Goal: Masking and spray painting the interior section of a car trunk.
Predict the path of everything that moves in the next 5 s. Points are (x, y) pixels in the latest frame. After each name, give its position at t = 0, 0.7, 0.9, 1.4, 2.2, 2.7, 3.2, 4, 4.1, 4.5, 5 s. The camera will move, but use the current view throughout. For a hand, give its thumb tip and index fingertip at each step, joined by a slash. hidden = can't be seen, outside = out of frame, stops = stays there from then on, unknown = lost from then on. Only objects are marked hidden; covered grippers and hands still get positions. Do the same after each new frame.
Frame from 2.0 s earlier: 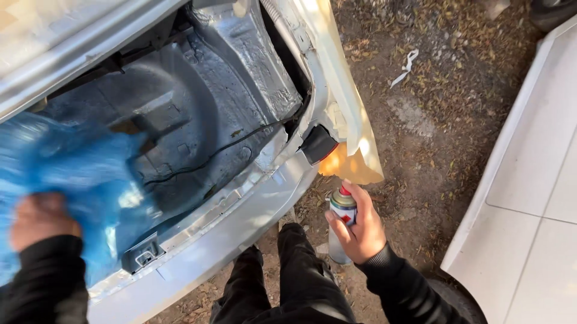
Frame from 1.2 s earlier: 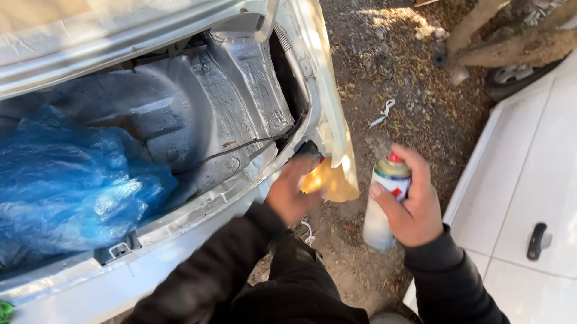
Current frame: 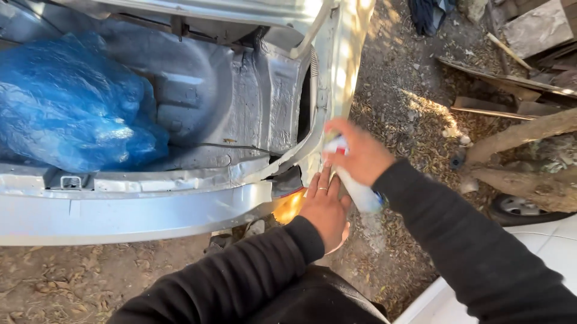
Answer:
spray paint can with red nozzle: (352, 173) (360, 138) (372, 117) (388, 132) (267, 178) (259, 165) (250, 125) (253, 123) (252, 148) (257, 148) (264, 129)
left hand: (343, 226)/(339, 198) (340, 260)/(345, 234) (310, 258)/(310, 232) (256, 254)/(254, 232) (268, 188)/(277, 139) (260, 179)/(284, 148) (248, 141)/(270, 111) (257, 134)/(270, 101) (253, 159)/(270, 129) (260, 159)/(275, 130) (265, 138)/(276, 105)
right hand: (326, 158)/(326, 131) (334, 119)/(340, 91) (349, 97)/(361, 65) (372, 109)/(386, 76) (310, 189)/(314, 170) (301, 178)/(301, 150) (303, 199)/(316, 171) (334, 253)/(336, 237) (335, 255)/(337, 239) (331, 258)/(335, 242) (336, 261)/(337, 244)

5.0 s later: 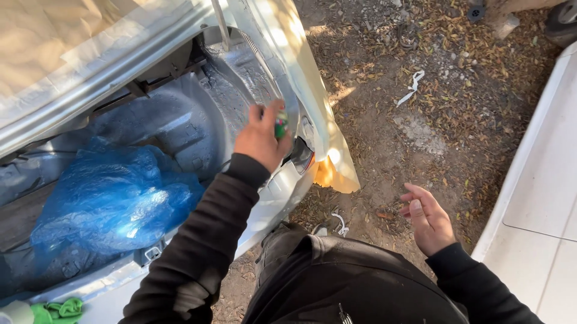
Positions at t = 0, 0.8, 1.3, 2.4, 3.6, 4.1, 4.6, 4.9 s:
spray paint can with red nozzle: (279, 128) (314, 161) (248, 222) (319, 229) (294, 177) (303, 171) (308, 155) (281, 187)
left hand: (285, 134)/(276, 102) (320, 166)/(315, 141) (259, 226)/(239, 202) (293, 282)/(277, 246) (292, 206)/(302, 193) (280, 216)/(296, 206) (264, 243)/(279, 220) (234, 270)/(243, 240)
right hand: (414, 202)/(408, 186) (472, 242)/(462, 227) (436, 256)/(432, 243) (306, 225)/(318, 192) (286, 169)/(308, 148) (291, 160)/(322, 146) (292, 147)/(320, 131) (270, 191)/(284, 164)

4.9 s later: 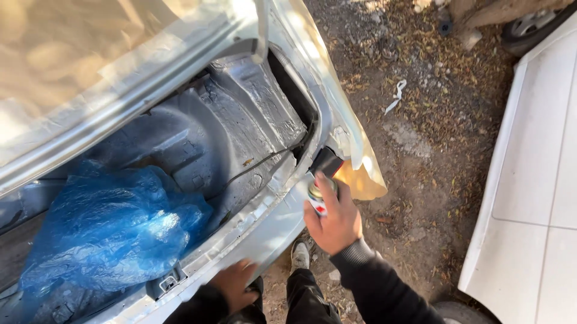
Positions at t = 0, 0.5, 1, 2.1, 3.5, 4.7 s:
spray paint can with red nozzle: (320, 198) (358, 179) (382, 159) (355, 75) (312, 231) (313, 238)
left hand: (252, 300)/(254, 265) (249, 309)/(246, 281) (374, 237)/(374, 208) (326, 213)/(317, 185) (318, 248)/(296, 216) (308, 254)/(297, 222)
right hand: (307, 204)/(321, 173) (344, 172)/(358, 135) (367, 155)/(367, 116) (343, 74)/(345, 12) (332, 18)/(344, 3) (348, 15)/outside

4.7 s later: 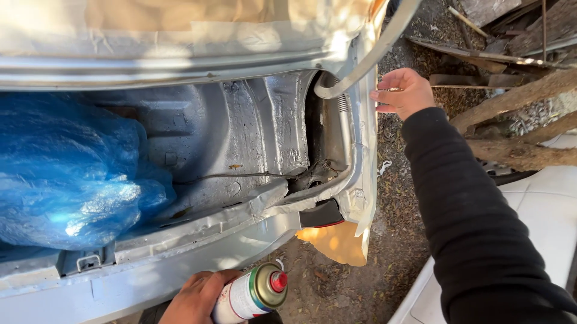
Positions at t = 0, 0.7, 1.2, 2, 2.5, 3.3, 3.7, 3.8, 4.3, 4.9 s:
spray paint can with red nozzle: (248, 295) (242, 286) (238, 288) (236, 286) outside outside outside outside stops
left hand: (235, 311)/(236, 268) (228, 308)/(227, 265) (226, 305)/(221, 262) (223, 307)/(221, 255) (160, 323)/(127, 299) outside outside outside outside outside
right hand: (374, 94)/(383, 81) (364, 130)/(378, 120) (365, 122)/(374, 115) (371, 112)/(376, 104) (242, 161)/(233, 148) outside outside outside outside outside

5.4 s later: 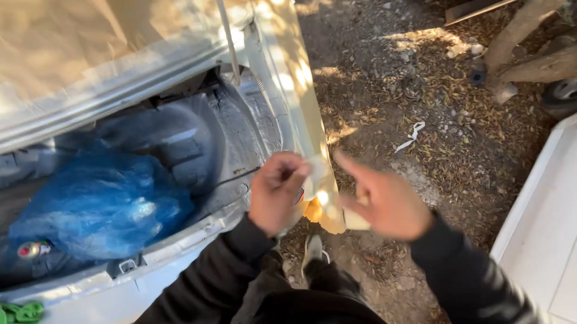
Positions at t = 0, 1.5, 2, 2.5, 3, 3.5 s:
roll of masking tape: (357, 214) (318, 112) (324, 118) (324, 116) (291, 129) (280, 133)
left hand: (304, 170)/(302, 169) (306, 130)/(292, 113) (299, 148)/(283, 134) (296, 188)/(284, 177) (249, 226)/(244, 222) (212, 278)/(207, 275)
right hand: (343, 202)/(342, 169) (306, 111)/(320, 111) (309, 112)/(318, 116) (313, 109)/(326, 112) (311, 122)/(290, 76) (301, 119)/(301, 103)

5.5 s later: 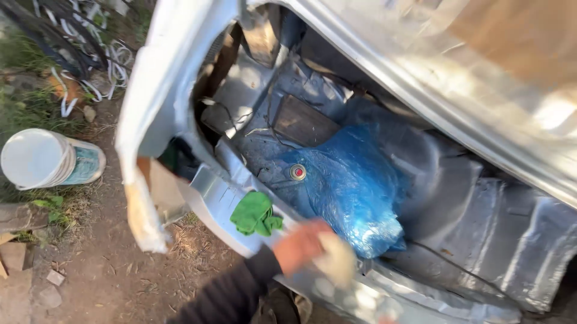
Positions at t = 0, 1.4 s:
roll of masking tape: (334, 259) (135, 172)
left hand: (319, 246)/(327, 236) (126, 131)/(127, 125)

